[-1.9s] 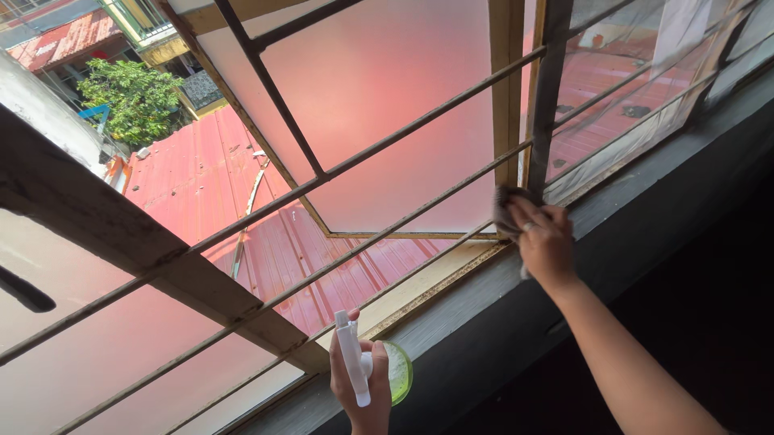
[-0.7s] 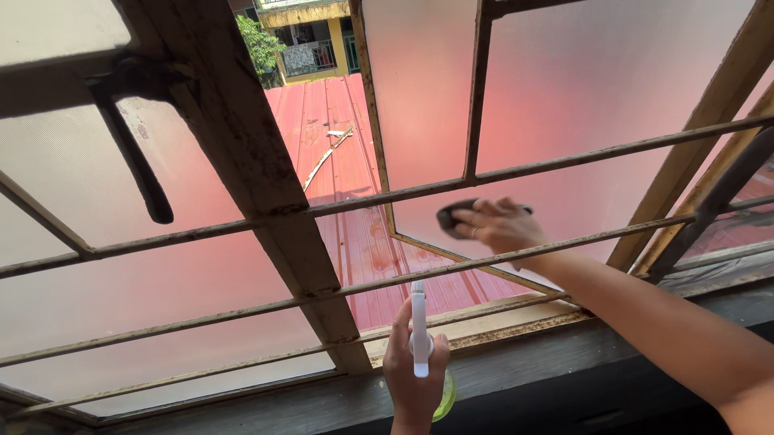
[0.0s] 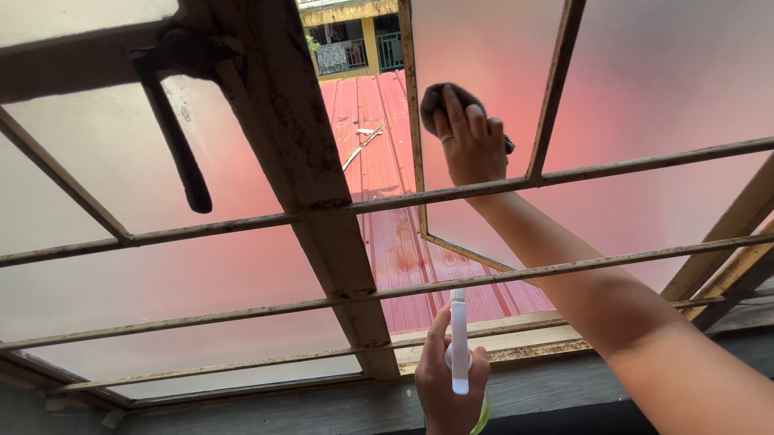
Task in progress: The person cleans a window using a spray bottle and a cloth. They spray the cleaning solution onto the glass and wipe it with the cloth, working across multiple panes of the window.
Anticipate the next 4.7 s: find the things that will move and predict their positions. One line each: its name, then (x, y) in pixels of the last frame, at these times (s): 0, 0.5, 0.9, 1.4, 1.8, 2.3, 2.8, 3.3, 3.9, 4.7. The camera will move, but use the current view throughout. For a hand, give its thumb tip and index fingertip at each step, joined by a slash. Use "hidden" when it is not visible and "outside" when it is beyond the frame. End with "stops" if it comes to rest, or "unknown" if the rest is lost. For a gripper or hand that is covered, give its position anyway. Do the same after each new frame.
gray-brown cloth: (452, 112) (462, 243) (491, 159) (579, 241) (698, 211) (537, 105) (537, 49) (622, 22) (536, 170) (472, 169)
right hand: (450, 130)/(440, 104) (465, 258)/(456, 251) (494, 185)/(479, 163) (596, 265)/(566, 248) (706, 245)/(673, 232) (517, 138)/(495, 126) (522, 78)/(501, 56) (593, 55)/(584, 36) (545, 187)/(516, 190) (471, 195)/(468, 193)

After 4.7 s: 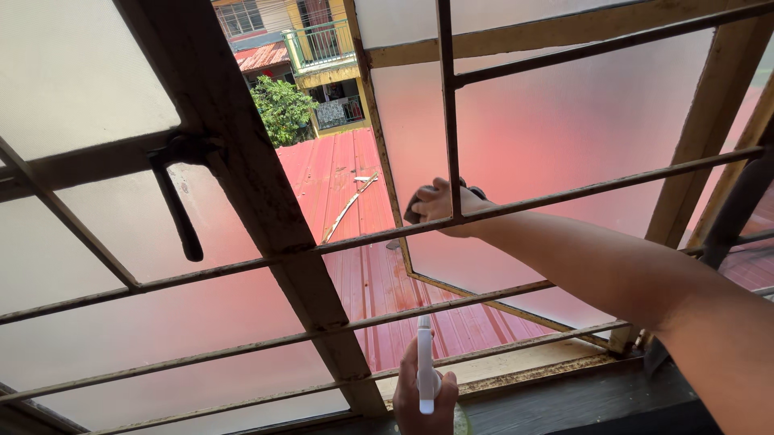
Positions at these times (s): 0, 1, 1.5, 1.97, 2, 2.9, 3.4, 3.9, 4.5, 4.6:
green spray bottle with white trigger: (432, 385) (428, 382) (430, 392) (430, 391) (432, 391) (412, 384) (406, 375) (404, 374) (415, 381) (416, 381)
gray-brown cloth: (433, 203) (444, 83) (405, 185) (510, 164) (510, 178) (590, 170) (595, 165) (521, 112) (530, 108) (497, 102)
left hand: (446, 378)/(416, 335) (445, 383)/(415, 337) (446, 387)/(415, 339) (445, 379)/(417, 336) (445, 380)/(418, 336) (431, 384)/(405, 347) (427, 379)/(401, 343) (429, 380)/(402, 344) (434, 383)/(408, 344) (435, 384)/(409, 346)
right hand: (434, 225)/(432, 224) (426, 92)/(431, 72) (401, 203)/(388, 199) (516, 187)/(490, 181) (522, 198)/(496, 192) (563, 190)/(560, 165) (550, 194)/(594, 132) (507, 148)/(511, 91) (511, 143)/(512, 88) (491, 151)/(480, 95)

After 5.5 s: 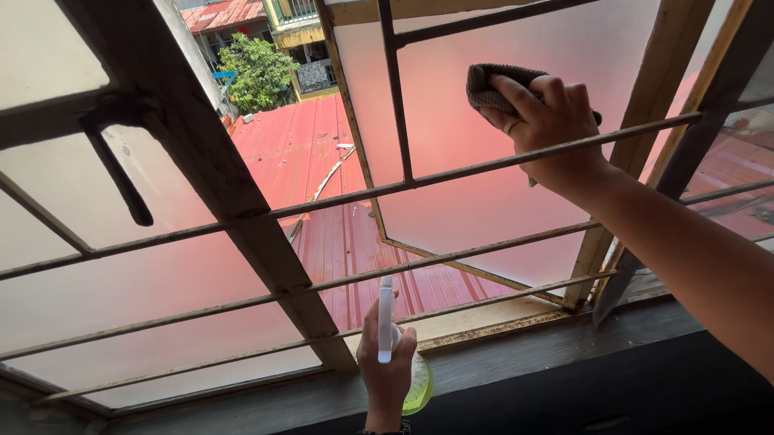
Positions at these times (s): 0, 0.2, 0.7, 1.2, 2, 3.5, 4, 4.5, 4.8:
green spray bottle with white trigger: (397, 346) (400, 353) (400, 353) (410, 361) (462, 420) (371, 354) (328, 373) (324, 376) (306, 396)
gray-brown cloth: (510, 91) (473, 130) (527, 89) (507, 179) (507, 175) (435, 163) (438, 165) (436, 168) (441, 137)
left hand: (409, 332)/(384, 293) (408, 334)/(386, 295) (408, 331)/(381, 294) (414, 332)/(396, 296) (422, 343)/(412, 293) (410, 337)/(379, 301) (368, 342)/(334, 314) (375, 353)/(322, 313) (358, 373)/(284, 341)
right hand: (503, 124)/(483, 110) (473, 157)/(458, 145) (510, 118)/(507, 103) (522, 194)/(496, 196) (524, 192)/(508, 193) (446, 179)/(424, 161) (452, 181)/(430, 167) (456, 184)/(424, 182) (454, 158)/(426, 148)

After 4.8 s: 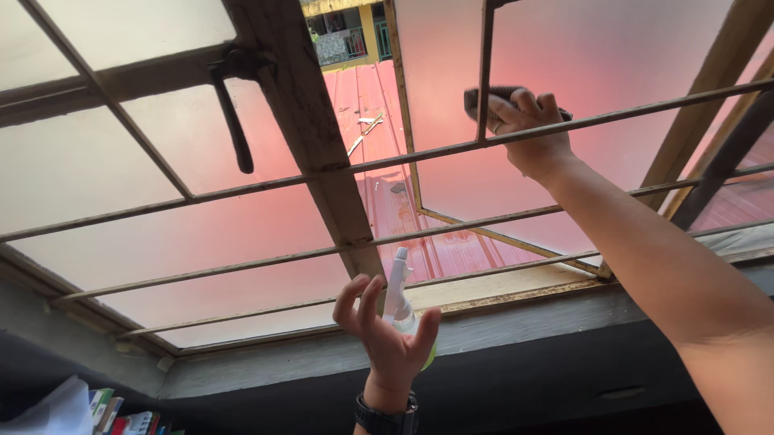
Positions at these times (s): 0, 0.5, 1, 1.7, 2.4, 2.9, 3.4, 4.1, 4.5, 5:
gray-brown cloth: (498, 106) (556, 19) (403, 80) (512, 106) (648, 85) (629, 99) (637, 66) (586, 44) (604, 55) (437, 83)
left hand: (436, 312)/(373, 280) (450, 153)/(430, 150) (445, 161)/(423, 167) (445, 159)/(423, 166) (445, 161)/(420, 170) (442, 168)/(420, 164) (441, 169)/(419, 172) (442, 168)/(420, 166) (442, 171)/(418, 172) (441, 170)/(419, 180)
right hand: (510, 127)/(482, 117) (534, 62)/(535, 20) (416, 116)/(407, 108) (511, 135)/(502, 126) (625, 112)/(647, 63) (607, 112)/(665, 55) (606, 92)/(649, 30) (560, 78)/(568, 31) (580, 87)/(585, 31) (436, 107)/(418, 75)

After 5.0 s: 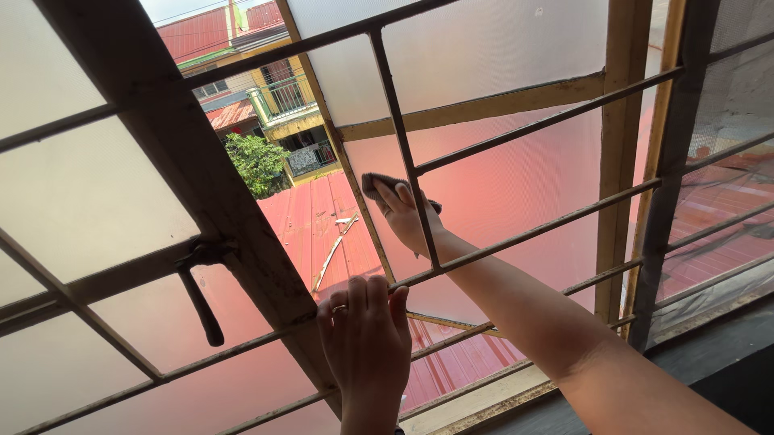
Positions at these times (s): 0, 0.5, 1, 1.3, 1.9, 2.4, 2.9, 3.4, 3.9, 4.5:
gray-brown cloth: (392, 193) (454, 156) (378, 199) (424, 248) (551, 246) (520, 246) (456, 295) (427, 205) (420, 248) (402, 224)
left hand: (401, 288)/(383, 300) (400, 284)/(380, 293) (398, 283)/(377, 290) (397, 282)/(378, 290) (402, 283)/(380, 293) (400, 281)/(378, 287) (398, 278)/(378, 281) (399, 274)/(379, 279) (400, 275)/(379, 277) (399, 278)/(380, 288)
right hand: (395, 213)/(374, 189) (457, 186)/(435, 159) (388, 223)/(381, 211) (426, 268)/(415, 270) (561, 276)/(557, 273) (522, 269)/(500, 251) (467, 312)/(459, 309) (415, 214)/(412, 195) (424, 264)/(404, 250) (396, 235)/(388, 219)

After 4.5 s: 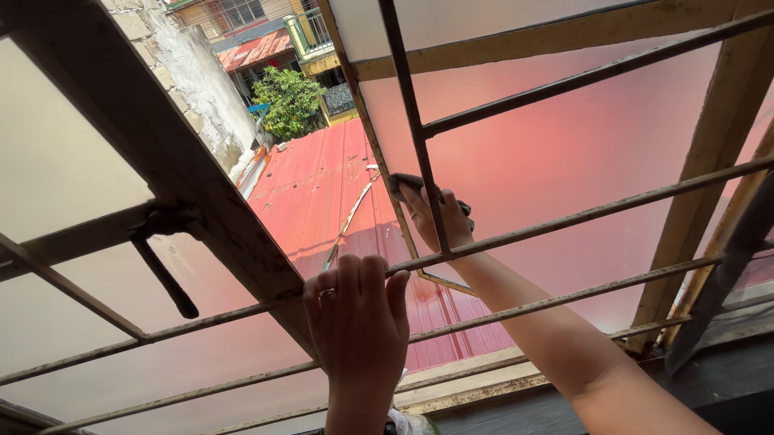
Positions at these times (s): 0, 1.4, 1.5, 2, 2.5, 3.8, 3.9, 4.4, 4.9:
gray-brown cloth: (421, 193) (589, 236) (596, 229) (586, 248) (697, 321) (708, 188) (724, 185) (720, 174) outside
left hand: (404, 269)/(381, 278) (408, 266)/(382, 266) (410, 269)/(383, 265) (407, 270)/(382, 274) (407, 270)/(383, 275) (473, 251)/(440, 258) stops
right hand: (414, 205)/(406, 186) (564, 246)/(555, 222) (588, 248)/(576, 213) (569, 260)/(577, 226) (739, 323)/(722, 282) (753, 170)/(742, 115) (766, 155)/(756, 103) (761, 167)/(740, 114) outside

